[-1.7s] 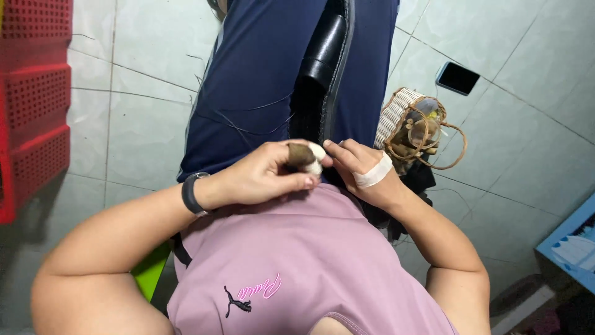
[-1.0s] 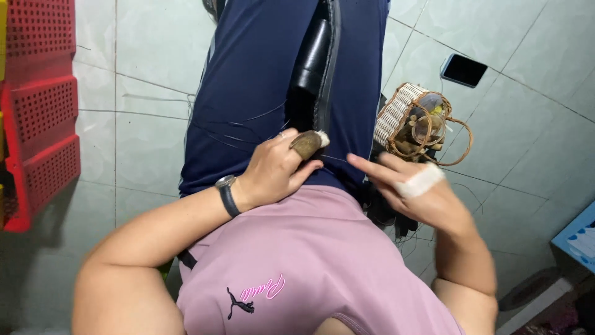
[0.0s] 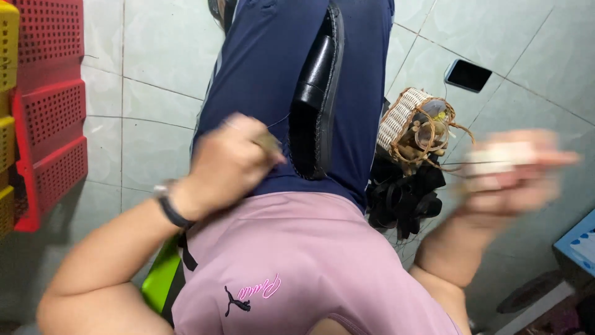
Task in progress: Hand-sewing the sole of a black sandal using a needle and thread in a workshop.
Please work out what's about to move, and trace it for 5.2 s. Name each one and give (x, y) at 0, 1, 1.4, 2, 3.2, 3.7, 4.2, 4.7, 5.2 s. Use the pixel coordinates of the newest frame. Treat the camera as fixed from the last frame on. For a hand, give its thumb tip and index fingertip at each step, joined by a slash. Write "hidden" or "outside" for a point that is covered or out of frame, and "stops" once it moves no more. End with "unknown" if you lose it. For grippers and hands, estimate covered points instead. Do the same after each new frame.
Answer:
black leather sandal: (317, 96) (326, 85) (324, 93) (323, 93) (325, 93) (325, 90) (322, 95) stops
wooden-handled sewing awl: (488, 168) (339, 156) (360, 160) (356, 162) (347, 162) (367, 164) (413, 192) (354, 182) (338, 175)
black sewing thread: (277, 124) (288, 120) (256, 154) (243, 137) (248, 132) (254, 132) (253, 127) (249, 127) (253, 123)
left hand: (275, 149)/(260, 149) (318, 70)/(322, 75) (202, 93)/(196, 110) (323, 167)/(316, 141) (315, 171)/(317, 141) (337, 177)/(327, 149) (331, 183)/(331, 144) (328, 188)/(328, 151) (327, 189)/(327, 180)
right hand: (507, 169)/(491, 160) (338, 152)/(320, 140) (353, 176)/(344, 156) (358, 166)/(332, 151) (349, 168)/(331, 155) (358, 172)/(350, 139) (413, 191)/(421, 161) (345, 188)/(348, 155) (530, 249)/(561, 235)

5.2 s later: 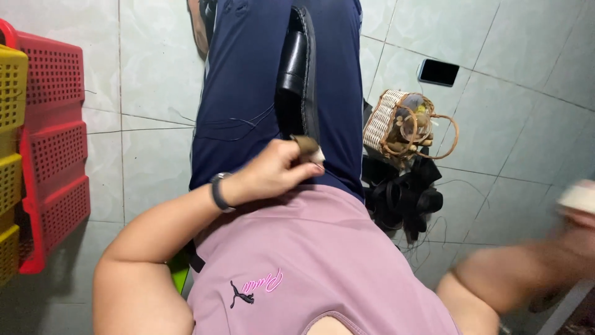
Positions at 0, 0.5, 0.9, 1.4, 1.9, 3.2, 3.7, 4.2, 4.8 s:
black leather sandal: (298, 86) (286, 89) (279, 92) (276, 89) (280, 94) (290, 103) (286, 101) (307, 95) (290, 99)
wooden-handled sewing awl: (325, 153) (308, 147) (313, 157) (289, 163) (292, 166) (305, 166) (313, 166) (323, 161) (315, 164)
black sewing thread: (242, 122) (246, 129) (195, 131) (195, 131) (195, 131) (194, 146) (205, 134) (214, 128) (206, 132)
left hand: (316, 164)/(315, 158) (226, 151)/(205, 92) (277, 173)/(261, 114) (270, 174)/(256, 117) (277, 176)/(269, 141) (244, 198)/(244, 192) (264, 185)/(260, 139) (247, 177)/(234, 182) (273, 202)/(263, 155)
right hand: (515, 193)/(538, 173) (320, 145)/(305, 129) (311, 163)/(298, 145) (292, 166)/(273, 151) (295, 172)/(282, 153) (297, 177)/(299, 156) (304, 176)/(305, 155) (320, 175)/(321, 153) (310, 173)/(310, 152)

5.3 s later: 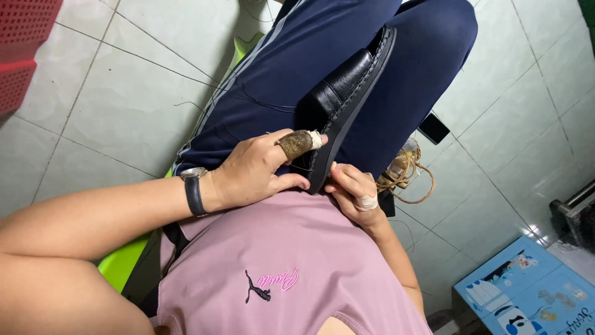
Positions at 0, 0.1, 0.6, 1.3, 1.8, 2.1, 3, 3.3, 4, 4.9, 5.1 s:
black sewing thread: (265, 104) (265, 104) (265, 104) (265, 104) (265, 104) (265, 104) (261, 104) (251, 103) (269, 105) (276, 107) (278, 110)
left hand: (322, 188)/(295, 164) (319, 187)/(292, 163) (318, 189)/(295, 157) (319, 187)/(291, 160) (316, 190)/(284, 164) (316, 188)/(288, 162) (290, 179)/(271, 165) (284, 195)/(284, 206) (296, 197)/(307, 194) (317, 175)/(314, 168) (332, 198)/(325, 167)
right hand: (327, 186)/(330, 167) (328, 186)/(328, 165) (320, 183)/(327, 163) (340, 185)/(330, 167) (345, 187)/(329, 167) (329, 186)/(327, 165) (321, 187)/(336, 164) (318, 181)/(331, 164) (323, 180)/(332, 168) (336, 186)/(330, 165) (334, 187)/(333, 165)

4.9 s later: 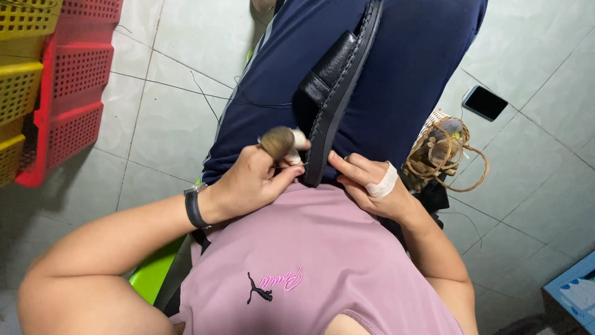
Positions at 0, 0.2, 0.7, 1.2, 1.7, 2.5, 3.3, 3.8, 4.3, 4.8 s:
wooden-handled sewing awl: (338, 169) (342, 171) (357, 178) (367, 176) (370, 179) (404, 216) (367, 189) (562, 276) (378, 198) (375, 193)
black sewing thread: (260, 105) (262, 108) (262, 109) (268, 108) (265, 110) (352, 184) (342, 173) (343, 186) (344, 175) (345, 172)
left hand: (308, 166)/(304, 160) (326, 188)/(316, 158) (332, 184)/(334, 146) (330, 185)/(336, 134) (330, 186)/(333, 158) (335, 183)/(341, 147) (338, 188)/(345, 146) (324, 178)/(335, 140) (332, 190)/(337, 124) (284, 176)/(288, 182)
right hand: (341, 177)/(330, 156) (340, 178)/(332, 155) (354, 181)/(335, 161) (359, 182)/(357, 156) (371, 171)/(350, 174) (391, 218)/(391, 179) (355, 193)/(356, 159) (538, 269)/(537, 262) (361, 200)/(362, 165) (369, 200)/(370, 171)

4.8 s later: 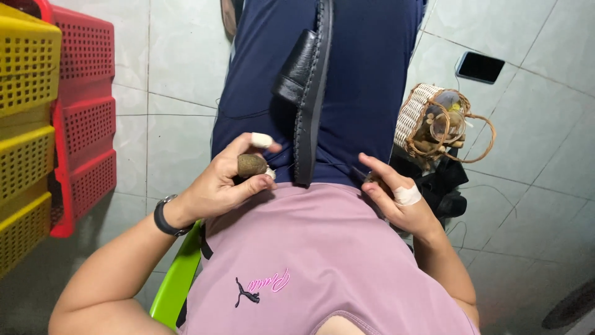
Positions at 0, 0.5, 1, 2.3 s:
left hand: (270, 178)/(277, 184) (274, 162)/(280, 163) (292, 177)/(265, 188) (297, 180)/(280, 147)
right hand: (366, 187)/(360, 158) (366, 189)/(360, 164) (363, 191)/(358, 165) (344, 179)/(339, 150)

